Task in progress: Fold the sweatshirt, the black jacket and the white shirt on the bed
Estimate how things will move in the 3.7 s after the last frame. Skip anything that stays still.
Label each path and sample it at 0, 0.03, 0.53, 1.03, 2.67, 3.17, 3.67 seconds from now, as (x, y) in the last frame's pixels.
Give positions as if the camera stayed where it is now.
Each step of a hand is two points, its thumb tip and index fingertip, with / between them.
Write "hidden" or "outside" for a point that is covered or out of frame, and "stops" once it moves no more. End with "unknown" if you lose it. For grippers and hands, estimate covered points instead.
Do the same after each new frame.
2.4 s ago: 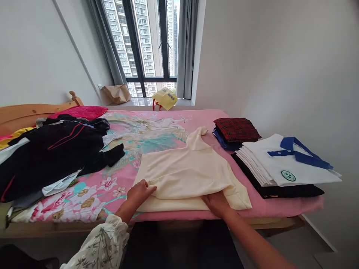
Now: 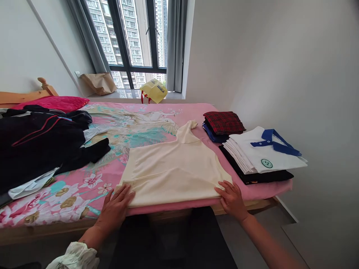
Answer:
left hand: (124, 205)/(134, 194) (125, 204)/(135, 193) (144, 195)/(141, 182) (164, 173)/(166, 166) (138, 152)/(137, 149) (137, 150)/(137, 148) (125, 174)/(131, 176)
right hand: (224, 196)/(215, 189) (222, 195)/(214, 187) (180, 190)/(180, 177) (185, 167)/(184, 166) unknown

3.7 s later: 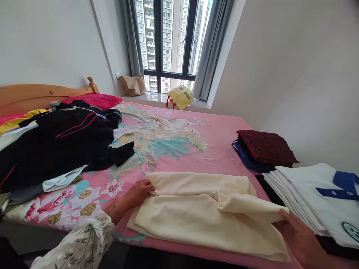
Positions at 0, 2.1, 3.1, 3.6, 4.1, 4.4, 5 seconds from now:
cream sweatshirt: (206, 211) (217, 222) (207, 208) (208, 211) (205, 202) stops
left hand: (149, 189)/(155, 192) (194, 252)/(202, 243) outside (155, 205)/(160, 199) (153, 192)/(153, 193) (151, 202)/(150, 196) (150, 199)/(152, 191)
right hand: (280, 210)/(276, 207) outside/(244, 260) (231, 228)/(229, 201) (260, 218)/(251, 209) (246, 176)/(244, 175) (238, 183)/(237, 181) (243, 195)/(241, 193)

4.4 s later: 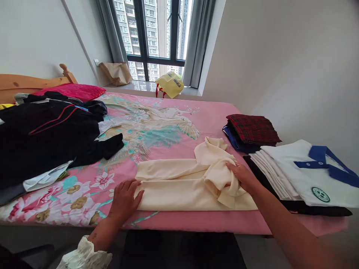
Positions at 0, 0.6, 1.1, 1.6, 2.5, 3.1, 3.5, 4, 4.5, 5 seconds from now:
left hand: (141, 190)/(140, 185) (140, 187)/(142, 180) (151, 190)/(151, 181) unknown
right hand: (224, 164)/(223, 163) (228, 174)/(226, 173) (247, 177)/(242, 173) (253, 198)/(254, 199) (254, 199)/(255, 200) (218, 155)/(221, 152) (227, 161)/(225, 161) (228, 164)/(228, 165) (223, 162)/(221, 161) (228, 186)/(227, 187)

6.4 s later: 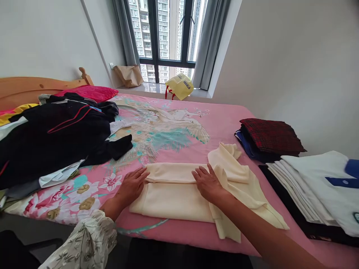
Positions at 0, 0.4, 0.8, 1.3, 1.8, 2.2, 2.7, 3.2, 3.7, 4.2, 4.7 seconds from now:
cream sweatshirt: (205, 193) (209, 193) (209, 195) (198, 189) (203, 190) (206, 192) (204, 191) (203, 191) (202, 193) (202, 194) (199, 192)
left hand: (144, 182)/(152, 175) (155, 202)/(157, 185) (148, 200)/(148, 188) (152, 216)/(158, 202) (141, 215)/(155, 201) (141, 216)/(156, 204) (153, 212)/(155, 197) (148, 213)/(156, 208) (161, 179)/(165, 181) (165, 183)/(170, 181) (188, 194)/(195, 184)
right hand: (198, 182)/(193, 175) (180, 201)/(184, 183) (216, 213)/(211, 204) (272, 207)/(269, 199) (264, 208)/(274, 219) (267, 215)/(270, 220) (266, 211)/(267, 216) (269, 212)/(268, 212) (241, 169)/(243, 169) (246, 179)/(246, 181) (249, 184)/(251, 183)

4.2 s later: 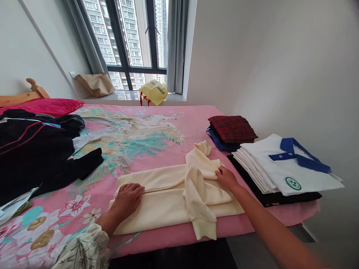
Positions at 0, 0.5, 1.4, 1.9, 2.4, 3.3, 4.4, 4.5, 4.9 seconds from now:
cream sweatshirt: (178, 196) (174, 194) (194, 193) (181, 195) (182, 195) (178, 196) (178, 195) (178, 195) (182, 195)
left hand: (138, 193)/(145, 191) (163, 199)/(168, 187) (172, 146)/(175, 142) (132, 201)/(134, 199) (119, 215)/(119, 197) (156, 221)/(161, 204) (189, 201)/(182, 181) (183, 197)/(173, 181) (138, 197)/(129, 191)
right hand: (215, 172)/(216, 174) (216, 176)/(218, 175) (181, 216)/(181, 195) (189, 210)/(182, 197) (190, 209)/(190, 192) (183, 215)/(182, 200) (192, 168)/(189, 168) (192, 171)/(190, 171) (183, 191)/(177, 189)

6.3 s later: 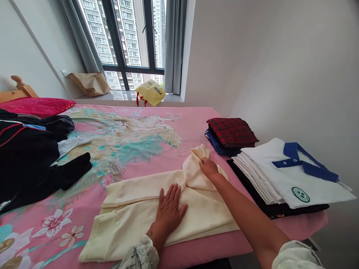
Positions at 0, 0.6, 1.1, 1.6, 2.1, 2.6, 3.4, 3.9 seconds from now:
cream sweatshirt: (168, 209) (169, 208) (177, 215) (177, 224) (181, 234) (183, 233) (186, 240) (185, 243)
left hand: (185, 204)/(182, 187) (186, 204)/(182, 187) (144, 242)/(153, 233) outside/(187, 250) outside outside outside outside
right hand: (199, 160)/(199, 160) (221, 179)/(219, 181) outside outside outside outside outside outside

